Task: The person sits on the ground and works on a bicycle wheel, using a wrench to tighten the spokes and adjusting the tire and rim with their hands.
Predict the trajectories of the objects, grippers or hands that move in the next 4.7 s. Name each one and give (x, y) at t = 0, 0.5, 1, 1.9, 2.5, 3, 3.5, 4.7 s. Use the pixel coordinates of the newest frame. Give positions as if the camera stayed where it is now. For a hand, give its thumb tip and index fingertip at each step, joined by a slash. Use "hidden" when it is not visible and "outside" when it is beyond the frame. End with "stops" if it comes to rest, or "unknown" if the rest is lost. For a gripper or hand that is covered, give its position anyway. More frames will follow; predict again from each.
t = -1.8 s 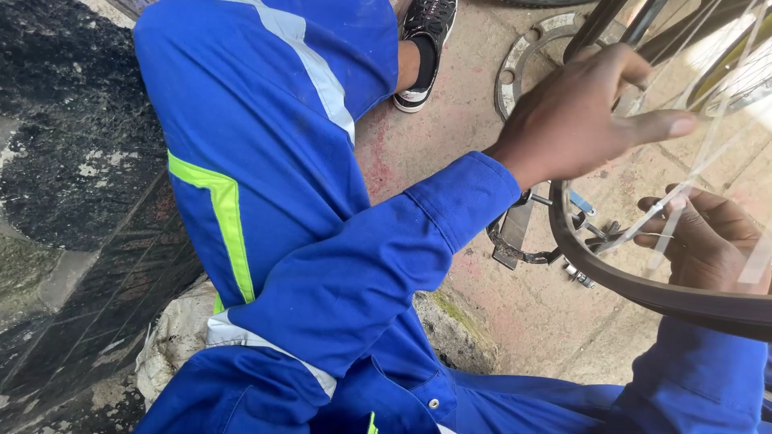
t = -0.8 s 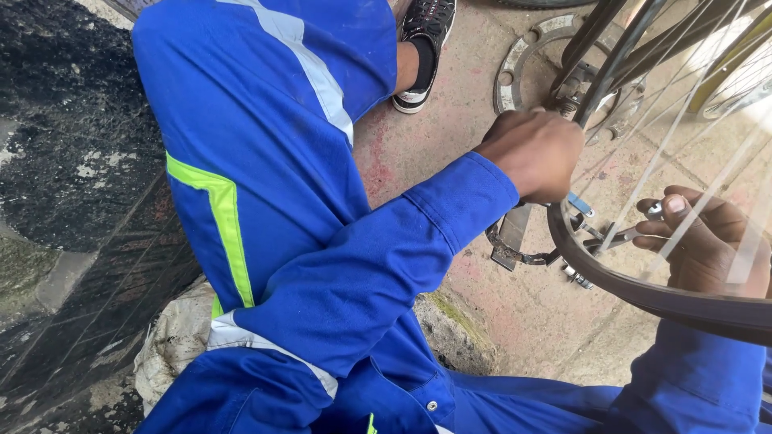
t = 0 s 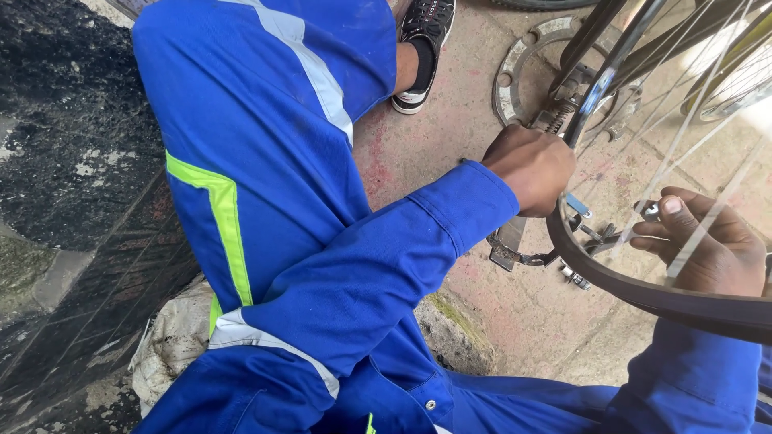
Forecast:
black bicycle wheel with red rim tape: (675, 304) (675, 305) (673, 305) (672, 305) (675, 306) (687, 301) (710, 297) (747, 308)
small ring-shaped metal spoke wrench: (649, 211) (651, 211) (650, 210) (650, 211) (658, 211) (668, 208) (671, 207) (660, 211)
left hand: (533, 198)/(532, 181) (521, 201)/(525, 187) (521, 202)/(528, 190) (523, 203)/(524, 185) (525, 188)/(524, 186) (571, 147)/(593, 118) (603, 149)/(625, 151) (699, 71)/(666, 85)
right hand: (671, 202)/(677, 197) (673, 202)/(676, 193) (676, 205)/(679, 194) (673, 202)/(678, 195) (682, 203)/(685, 198) (694, 201)/(693, 190) (693, 202)/(695, 194) (687, 206)/(686, 196)

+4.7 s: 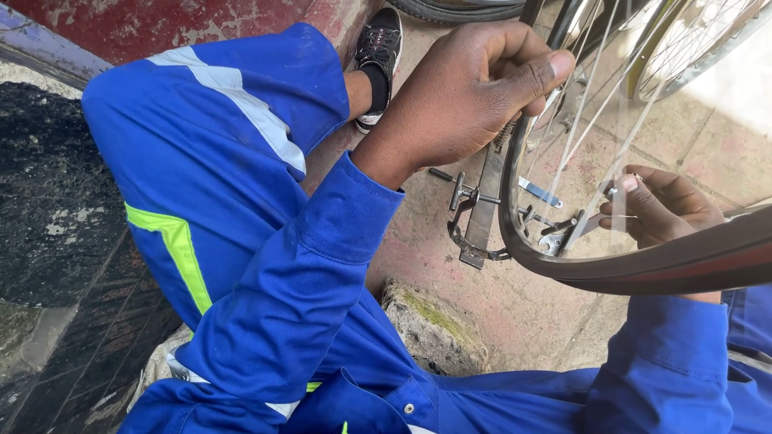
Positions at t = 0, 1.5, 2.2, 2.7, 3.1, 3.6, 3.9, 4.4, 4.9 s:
black bicycle wheel with red rim tape: (651, 270) (646, 272) (648, 275) (652, 273) (653, 274) (670, 264) (709, 220) (621, 163) (611, 161)
left hand: (562, 69)/(551, 83) (578, 61)/(568, 102) (572, 79)/(561, 100) (591, 79)/(544, 136) (588, 30)/(621, 49) (644, 92)/(685, 37) (629, 95)/(619, 121) (542, 112)/(548, 117) (542, 100)/(542, 105)
right hand: (633, 183)/(633, 173) (628, 183)/(632, 174) (633, 186)/(631, 177) (627, 183)/(631, 173) (626, 183)/(629, 175) (628, 184)/(629, 176) (629, 183)/(631, 175) (631, 199)/(637, 178) (632, 198)/(637, 171)

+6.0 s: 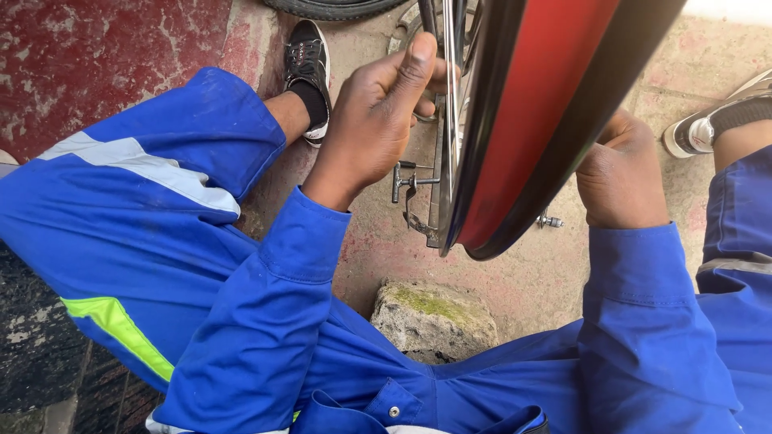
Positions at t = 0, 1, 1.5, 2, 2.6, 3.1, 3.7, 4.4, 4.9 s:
black bicycle wheel with red rim tape: (525, 108) (522, 110) (513, 112) (509, 116) (499, 119) (479, 119) (500, 120) (519, 122) (515, 120)
left hand: (421, 56)/(449, 79) (419, 56)/(433, 64) (429, 59)/(450, 88) (430, 46)/(440, 29) (447, 115)/(448, 99) (441, 108)/(448, 109) (454, 114)/(468, 93) (432, 46)/(452, 2) (439, 47)/(469, 75)
right hand: (559, 133)/(564, 126) (556, 147)/(556, 123) (553, 143)/(550, 119) (549, 136)/(546, 126) (546, 134)/(547, 129) (543, 132)/(547, 126) (545, 139)/(545, 125) (544, 140)/(541, 135) (545, 140)/(547, 135)

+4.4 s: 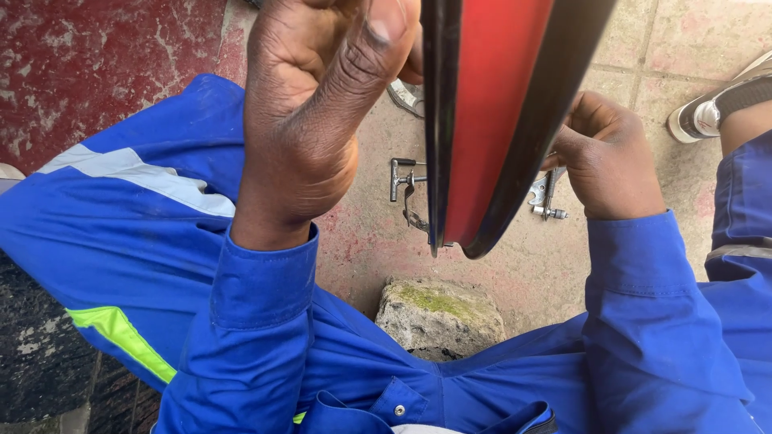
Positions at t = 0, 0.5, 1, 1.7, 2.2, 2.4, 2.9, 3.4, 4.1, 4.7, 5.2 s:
black bicycle wheel with red rim tape: (492, 108) (496, 107) (474, 105) (456, 107) (463, 108) (453, 108) (432, 108) (406, 104) (438, 106) stops
small ring-shaped metal spoke wrench: hidden hidden (544, 115) hidden hidden hidden (492, 187) hidden hidden hidden hidden
left hand: (395, 34)/outside (410, 36)/(448, 62) (431, 83)/(438, 99) (420, 112)/(421, 98) (408, 118)/(410, 106) (377, 136)/(380, 126) (376, 153)/(379, 142) (379, 161)/(382, 150) (381, 163)/(384, 150) (384, 172)/(388, 158) (386, 173)/(391, 158)
right hand: (541, 126)/(538, 120) (543, 126)/(545, 121) (544, 120)/(544, 107) (477, 154)/(489, 134) (472, 182)/(477, 167) (464, 189)/(468, 168) (482, 187)/(462, 169) (474, 194)/(458, 163) (469, 190)/(462, 167) (480, 182)/(474, 172) (461, 177)/(463, 160)

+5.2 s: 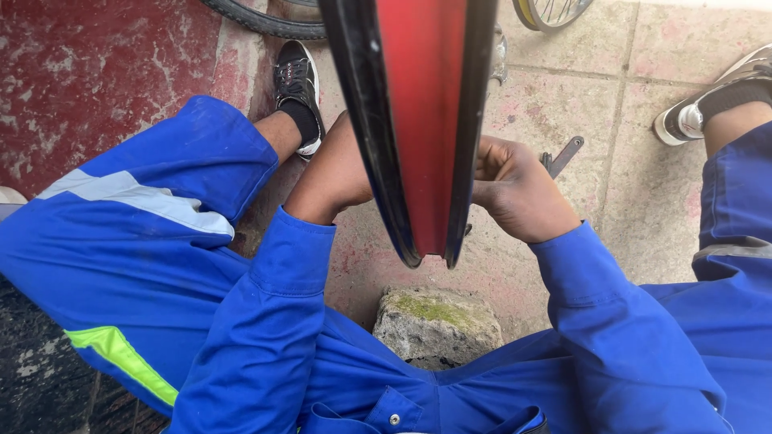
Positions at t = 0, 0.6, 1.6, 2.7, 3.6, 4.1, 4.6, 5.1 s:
black bicycle wheel with red rim tape: (423, 115) (390, 114) (381, 110) (391, 106) (382, 107) (404, 116) stops
small ring-shaped metal spoke wrench: hidden hidden (442, 185) (445, 177) (441, 178) (485, 155) (500, 157) (496, 163)
left hand: (378, 184)/(382, 170) (382, 184)/(387, 169) (385, 176)/(390, 160) (405, 149)/(416, 116) (412, 125)/(416, 108) (350, 82)/(379, 108) (364, 74)/(388, 72) (312, 48)/(373, 50)
right hand: (443, 187)/(445, 171) (428, 190)/(436, 178) (426, 202)/(428, 182) (441, 179)/(442, 161) (439, 168)/(438, 161) (491, 142)/(492, 135) (503, 136)/(499, 134) (496, 139)/(495, 143)

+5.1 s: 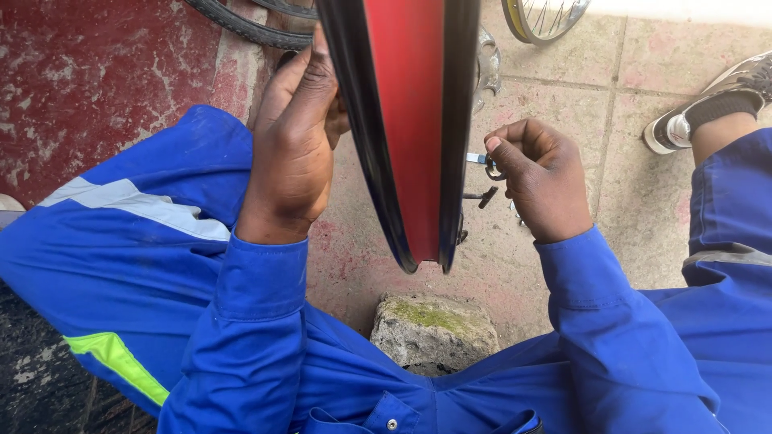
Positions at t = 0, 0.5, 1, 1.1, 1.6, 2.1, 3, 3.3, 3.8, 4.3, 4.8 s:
black bicycle wheel with red rim tape: (410, 121) (424, 120) (427, 121) (435, 121) (448, 119) (443, 118) (439, 119) (443, 116) (558, 169) (550, 228) (422, 273)
left hand: (316, 53)/(375, 55) (392, 102)/(413, 108) (306, 43)/(375, 32) (304, 44)/(366, 37) (342, 57)/(373, 60) (348, 59)/(373, 61) (360, 70)/(379, 85) (366, 68)/(386, 88) (373, 180)/(374, 166) (393, 134)/(406, 116) (295, 141)/(379, 131)
right hand: (494, 143)/(494, 147) (489, 144)/(488, 147) (488, 144)/(489, 156) (489, 148)/(491, 158) (487, 147)/(480, 151) (490, 149)/(478, 148) (486, 156)/(486, 163) (496, 156)/(492, 160) (559, 190)/(551, 204) (500, 208)/(506, 197) (503, 199)/(506, 203)

